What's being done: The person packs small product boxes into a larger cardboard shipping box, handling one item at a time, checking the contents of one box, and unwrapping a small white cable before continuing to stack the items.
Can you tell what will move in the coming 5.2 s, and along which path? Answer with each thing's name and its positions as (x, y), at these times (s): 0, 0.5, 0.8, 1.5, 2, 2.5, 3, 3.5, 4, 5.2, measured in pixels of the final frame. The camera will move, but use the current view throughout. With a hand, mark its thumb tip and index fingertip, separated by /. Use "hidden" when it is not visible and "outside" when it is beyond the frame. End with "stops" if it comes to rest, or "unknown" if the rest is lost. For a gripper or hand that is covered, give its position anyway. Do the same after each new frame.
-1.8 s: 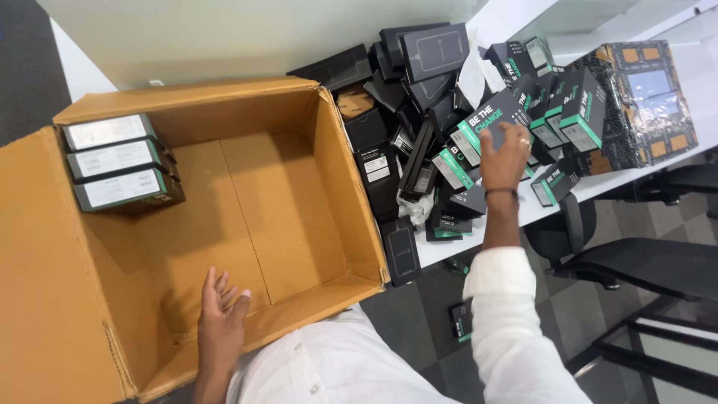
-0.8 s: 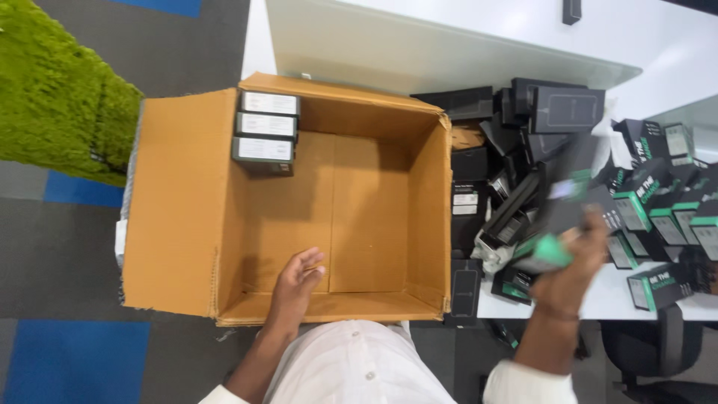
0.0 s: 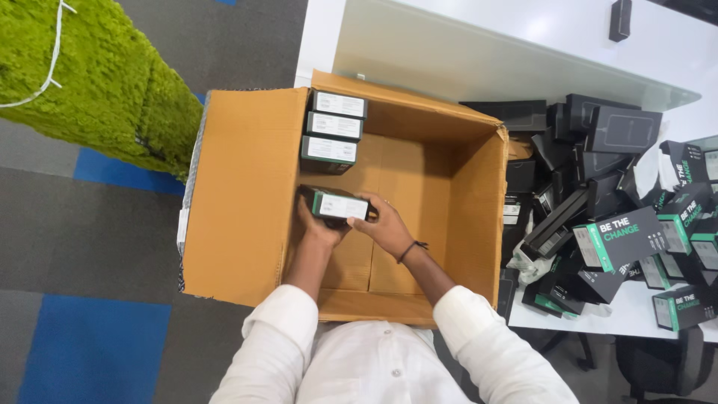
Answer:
black and green product box: (335, 206) (329, 170) (331, 166) (342, 174) stops
black and green product box: (620, 238) (620, 238) (620, 238) (620, 238) (620, 238) (633, 237) (654, 252) (574, 260) (332, 219) (342, 195)
left hand: (299, 196)/(333, 187) (302, 191)/(315, 178) (308, 185)/(326, 176) (328, 231)/(344, 230) (343, 259)/(354, 244) (379, 262)/(384, 244) (378, 263)/(385, 249) (351, 264)/(355, 252) (316, 229)/(331, 223) (328, 221)/(341, 220)
right hand: (352, 219)/(356, 196) (345, 192)/(357, 172) (350, 190)/(357, 169) (415, 217)/(434, 196) (529, 249)/(560, 233) (569, 256)/(613, 241) (618, 270)/(646, 259) (597, 282)/(636, 264) (346, 240)/(347, 211) (388, 224)/(402, 196)

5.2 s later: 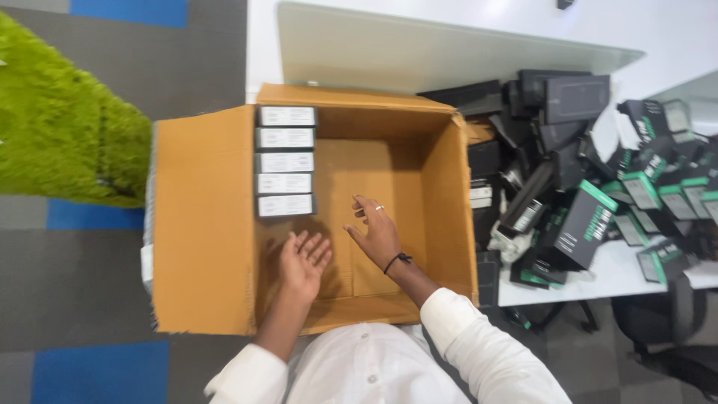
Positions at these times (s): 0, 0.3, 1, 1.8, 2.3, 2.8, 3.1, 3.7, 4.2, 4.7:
black and green product box: (585, 223) (585, 223) (587, 209) (520, 237) (364, 274) (309, 242) (295, 234) (290, 233) stops
left hand: (289, 234)/(305, 230) (345, 258)/(346, 245) (378, 264)/(381, 257) (403, 268)/(396, 230) (340, 287)/(335, 258) (296, 253)/(273, 226) (300, 257)/(271, 242) (301, 259)/(284, 234) (301, 262)/(283, 239) (303, 258)/(276, 240)
right hand: (346, 228)/(354, 197) (411, 230)/(416, 216) (539, 227)/(594, 228) (539, 282)/(499, 216) (390, 262)/(372, 243) (332, 217)/(317, 224) (324, 215)/(310, 221) (326, 238)/(333, 215) (327, 245)/(328, 214) (321, 242)/(322, 206)

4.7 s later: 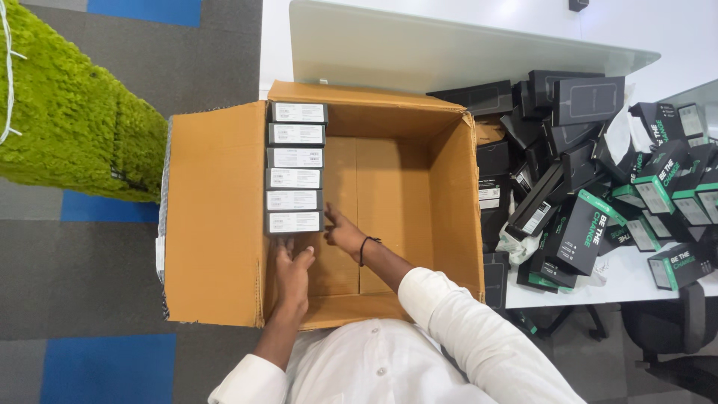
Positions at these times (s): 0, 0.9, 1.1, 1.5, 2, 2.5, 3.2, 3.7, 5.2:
black and green product box: (585, 231) (585, 231) (585, 231) (585, 231) (585, 231) (585, 231) (599, 240) (524, 261) (305, 240)
left hand: (309, 250)/(282, 232) (309, 242)/(298, 223) (305, 245)/(294, 224) (301, 251)/(295, 229) (304, 255)/(301, 238) (333, 260)/(327, 245) (362, 254)/(357, 243) (390, 255)/(384, 241) (313, 264)/(299, 244)
right hand: (327, 236)/(328, 201) (328, 208)/(328, 162) (330, 204)/(327, 164) (330, 182)/(322, 144) (350, 167)/(344, 128) (542, 206)/(539, 197) (571, 248)/(609, 255) (483, 309)/(534, 270) (325, 242)/(333, 233)

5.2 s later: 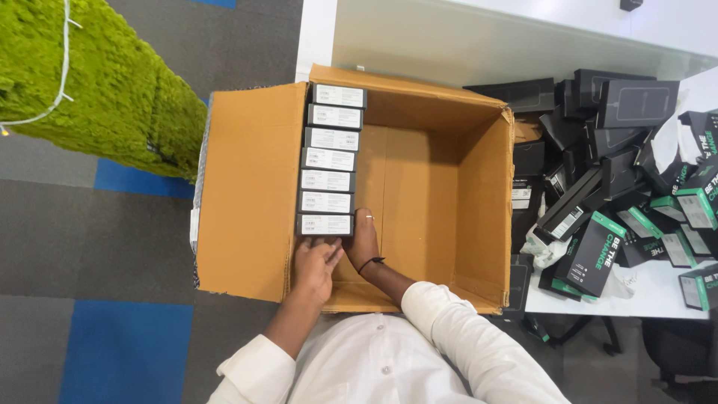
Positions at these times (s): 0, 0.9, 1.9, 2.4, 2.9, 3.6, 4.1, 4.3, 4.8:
black and green product box: (593, 254) (593, 254) (593, 254) (595, 238) (628, 249) (526, 269) (439, 279) (415, 276) (382, 274)
left hand: (331, 248)/(319, 228) (329, 255)/(314, 231) (436, 236)/(440, 232) (465, 251)/(466, 245) (448, 249)/(449, 243) (517, 296)/(502, 239) (402, 294)/(399, 259) (388, 292)/(381, 260) (356, 288)/(353, 259)
right hand: (344, 227)/(353, 219) (353, 226)/(358, 201) (564, 247)/(566, 242) (556, 257)/(602, 257) (643, 289)/(603, 257) (529, 253)/(484, 240) (446, 278)/(440, 281) (428, 293)/(419, 251) (375, 285)/(375, 254)

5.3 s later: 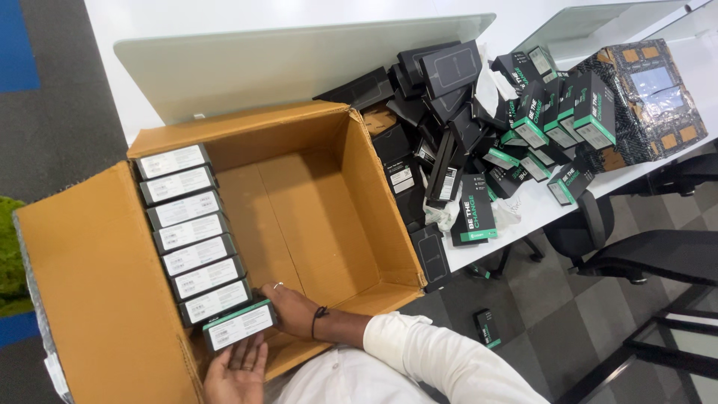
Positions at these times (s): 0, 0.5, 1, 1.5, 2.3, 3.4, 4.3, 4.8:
black and green product box: (240, 325) (221, 329) (226, 322) (239, 317) stops
black and green product box: (476, 209) (476, 209) (476, 209) (476, 209) (482, 198) (515, 222) (498, 178) (384, 225)
left hand: (226, 350)/(234, 332) (204, 337)/(226, 321) (238, 336)/(241, 320) (267, 343)/(273, 328) (291, 316)/(294, 302) outside outside/(485, 347) outside/(377, 348)
right hand: (269, 316)/(259, 294) (247, 316)/(248, 293) (256, 311)/(260, 284) (318, 282)/(312, 263) (464, 223)/(506, 205) (491, 250)/(535, 241) (479, 226)/(527, 195) (398, 283)/(412, 217)

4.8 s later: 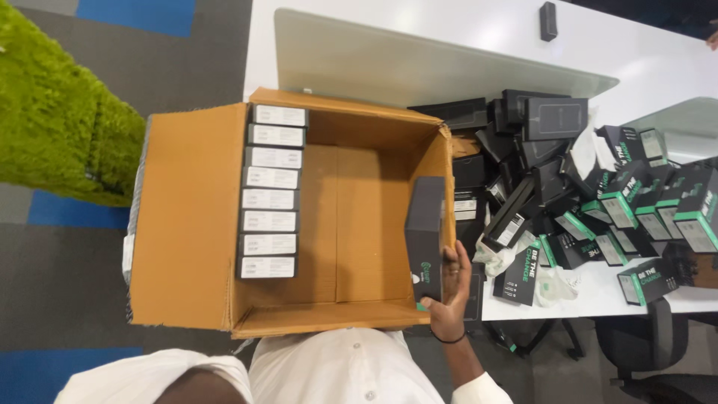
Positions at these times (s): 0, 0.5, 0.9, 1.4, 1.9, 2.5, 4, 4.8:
black and green product box: (426, 241) (351, 285) (335, 313) (268, 298) (262, 294) hidden (289, 293) (289, 293)
black and green product box: (700, 213) (700, 213) (700, 213) (700, 213) (700, 213) (700, 213) (414, 268) (288, 321)
left hand: (401, 381)/(400, 313) (333, 326)/(343, 296) (305, 331)/(303, 298) (248, 308)/(260, 287) (257, 323)/(263, 263) (448, 298)/(454, 277) (404, 288)/(417, 260) (285, 276)/(291, 262)
right hand: (421, 299)/(457, 244) (383, 320)/(388, 273) (370, 353)/(358, 290) (290, 313)/(294, 285) (290, 304)/(288, 294) (614, 267)/(640, 270) (423, 301)/(444, 252) (312, 341)/(310, 310)

